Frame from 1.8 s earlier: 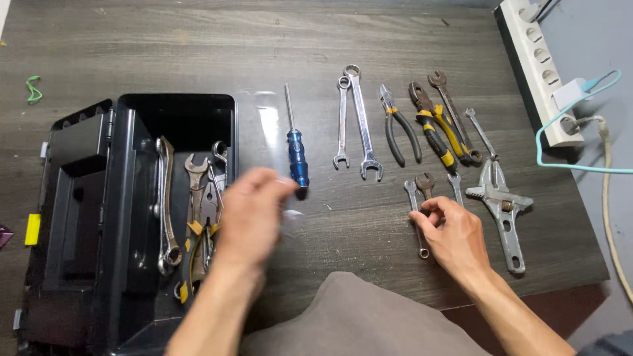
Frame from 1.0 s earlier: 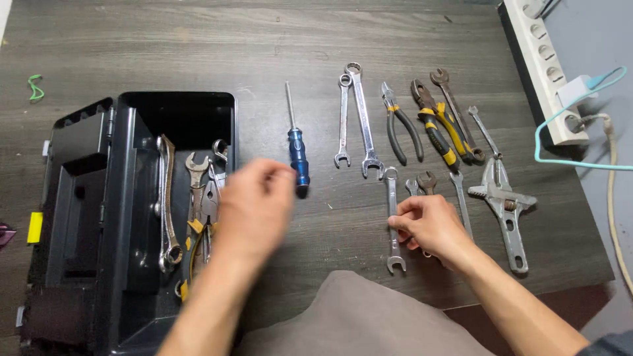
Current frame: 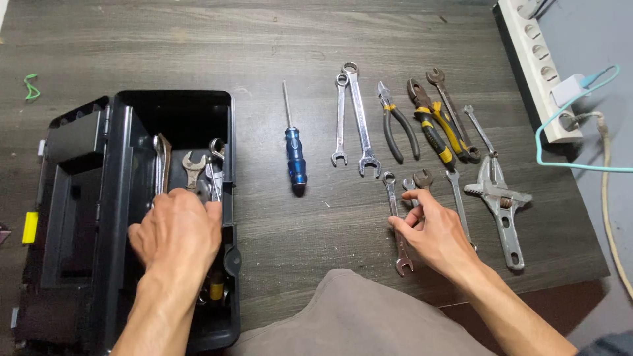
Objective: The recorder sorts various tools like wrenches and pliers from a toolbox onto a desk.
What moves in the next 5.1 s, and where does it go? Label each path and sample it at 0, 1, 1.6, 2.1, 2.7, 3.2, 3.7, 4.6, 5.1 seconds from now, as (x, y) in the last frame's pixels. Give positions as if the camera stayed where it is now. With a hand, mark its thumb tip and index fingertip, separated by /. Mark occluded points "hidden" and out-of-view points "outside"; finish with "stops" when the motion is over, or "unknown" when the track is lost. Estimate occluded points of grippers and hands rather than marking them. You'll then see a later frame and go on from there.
chrome combination wrench: (396, 222) (394, 203) stops
yellow and black combination pliers: (214, 225) (335, 224) (361, 226) (378, 222) (377, 221) (377, 222) (381, 226) stops
rusty open-end wrench: (193, 203) (193, 203) (193, 203) (195, 208) (196, 213) (191, 157) (324, 237) (341, 248) (341, 249)
left hand: (217, 206)/(187, 215) (337, 199)/(317, 208) (357, 218)/(347, 217) (205, 144)/(203, 147) (209, 224)/(194, 238) (202, 149)/(206, 176) (315, 230)/(317, 229) (317, 238)/(317, 226) (294, 187)/(302, 188)
right hand: (393, 222)/(406, 200) (378, 220)/(382, 207) (371, 245)/(367, 209) (386, 232)/(395, 221) (383, 233)/(391, 222) (387, 230)/(395, 216) (369, 261)/(394, 212) (370, 261)/(398, 213) (367, 263)/(394, 217)

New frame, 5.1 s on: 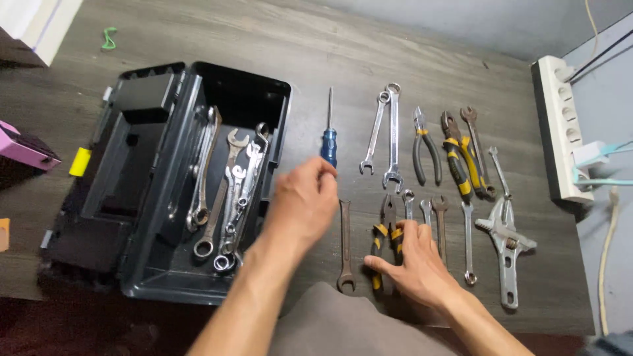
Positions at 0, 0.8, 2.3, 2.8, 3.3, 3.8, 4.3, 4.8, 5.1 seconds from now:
small chrome combination wrench: hidden (240, 152) (315, 147) (340, 119) stops
small chrome combination wrench: hidden hidden (237, 199) (237, 188) (238, 177) (235, 127) (348, 155) (352, 132) (351, 129)
left hand: (327, 172)/(331, 175) (255, 189)/(221, 178) (312, 182)/(290, 175) (271, 102)/(265, 113) (239, 195)/(215, 186) (235, 132)/(232, 141) (334, 162)/(337, 150) (233, 125)/(234, 119) (235, 178)/(205, 183)
right hand: (368, 260)/(402, 225) (372, 258)/(403, 221) (383, 257)/(401, 220) (387, 253)/(402, 220) (389, 210)/(401, 191) (369, 207)/(365, 200) (349, 192)/(342, 202) (357, 167)/(353, 159) (350, 169)/(352, 156)

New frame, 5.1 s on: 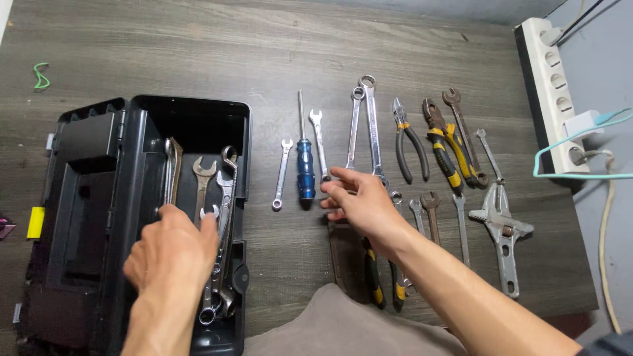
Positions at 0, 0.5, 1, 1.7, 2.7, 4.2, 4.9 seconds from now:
medium chrome combination wrench: (209, 272) (212, 235) (178, 168) (278, 186) (315, 155) stops
large chrome combination wrench: (224, 225) (224, 225) (224, 225) (224, 225) (224, 225) (225, 207) (215, 235)
left hand: (205, 217)/(175, 226) (218, 220)/(195, 236) (198, 193)/(183, 196) (276, 166)/(276, 146) (324, 173)/(325, 167) (221, 222)/(205, 231) (225, 230)/(204, 223)
right hand: (326, 188)/(329, 170) (334, 219)/(333, 205) (336, 218)/(334, 206) (338, 216)/(334, 207) (346, 205)/(335, 213) (332, 220)/(326, 200) (353, 202)/(350, 194)

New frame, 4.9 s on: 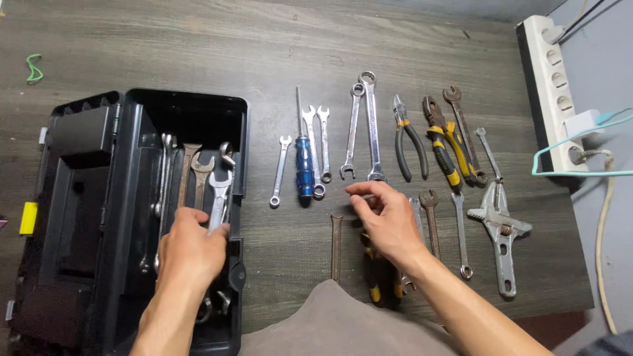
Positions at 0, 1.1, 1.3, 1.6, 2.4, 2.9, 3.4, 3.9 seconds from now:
large chrome combination wrench: (214, 232) (276, 239) (276, 251) (272, 252) (276, 238) (271, 255) stops
long double ring wrench: (228, 203) (228, 203) (228, 203) (228, 203) (228, 203) (230, 219) (204, 227) (259, 168)
left hand: (223, 228)/(202, 220) (295, 243)/(260, 224) (292, 260)/(268, 239) (282, 256)/(263, 232) (306, 250)/(281, 214) (228, 233)/(203, 234) (203, 226)/(199, 219) (262, 179)/(262, 182)
right hand: (354, 199)/(350, 190) (356, 218)/(353, 204) stops

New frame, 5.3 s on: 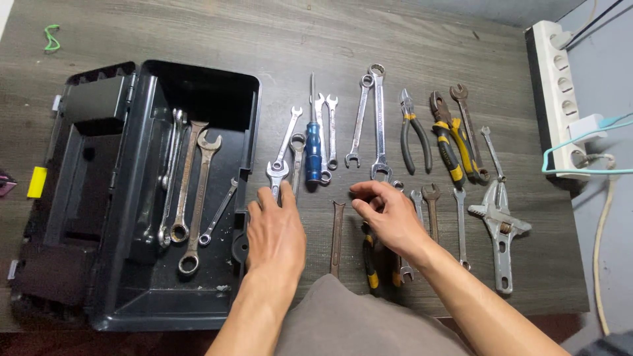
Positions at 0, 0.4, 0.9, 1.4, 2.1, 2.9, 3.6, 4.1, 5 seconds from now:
large chrome combination wrench: (274, 203) (271, 219) stops
tarnished combination wrench: (198, 203) (198, 203) (198, 203) (211, 200) (306, 182) (310, 229) (301, 213) (310, 221) (311, 225)
bent rusty combination wrench: (186, 182) (186, 182) (186, 182) (186, 182) (186, 182) (186, 182) (186, 182) (186, 182) (198, 177)
left hand: (288, 223)/(283, 191) (315, 212)/(293, 175) (225, 206)/(193, 194) (226, 214)/(202, 222) (317, 184)/(304, 194) (316, 235)/(298, 232) (306, 223)/(297, 221) (299, 232)/(298, 229) (223, 207)/(183, 183)
right hand: (355, 204)/(353, 190) (355, 205)/(353, 191) (356, 205)/(353, 191) (354, 206)/(352, 193) (354, 202)/(352, 190) (327, 239)/(315, 208) (330, 235)/(324, 216) (333, 233)/(326, 212) (363, 206)/(361, 193)

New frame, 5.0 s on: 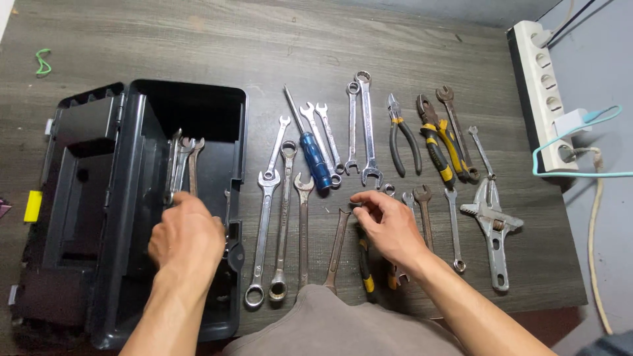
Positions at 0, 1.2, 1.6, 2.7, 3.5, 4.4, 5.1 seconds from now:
bent rusty combination wrench: (193, 193) (288, 114) (389, 143) (508, 140) (506, 130) stops
long chrome combination wrench: (181, 173) (181, 173) (181, 173) hidden (196, 174) (202, 111) (287, 91)
left hand: (219, 220)/(179, 198) (296, 137)/(294, 148) (304, 157)/(298, 156) (198, 140)/(203, 140) (199, 211)/(163, 206) (178, 154)/(203, 169) (288, 117)/(292, 113)
right hand: (357, 211)/(354, 198) (316, 186)/(303, 195) (399, 170)/(385, 170) (515, 180)/(513, 178) (414, 183)/(420, 166) (384, 201)/(385, 184) (381, 206)/(388, 191)

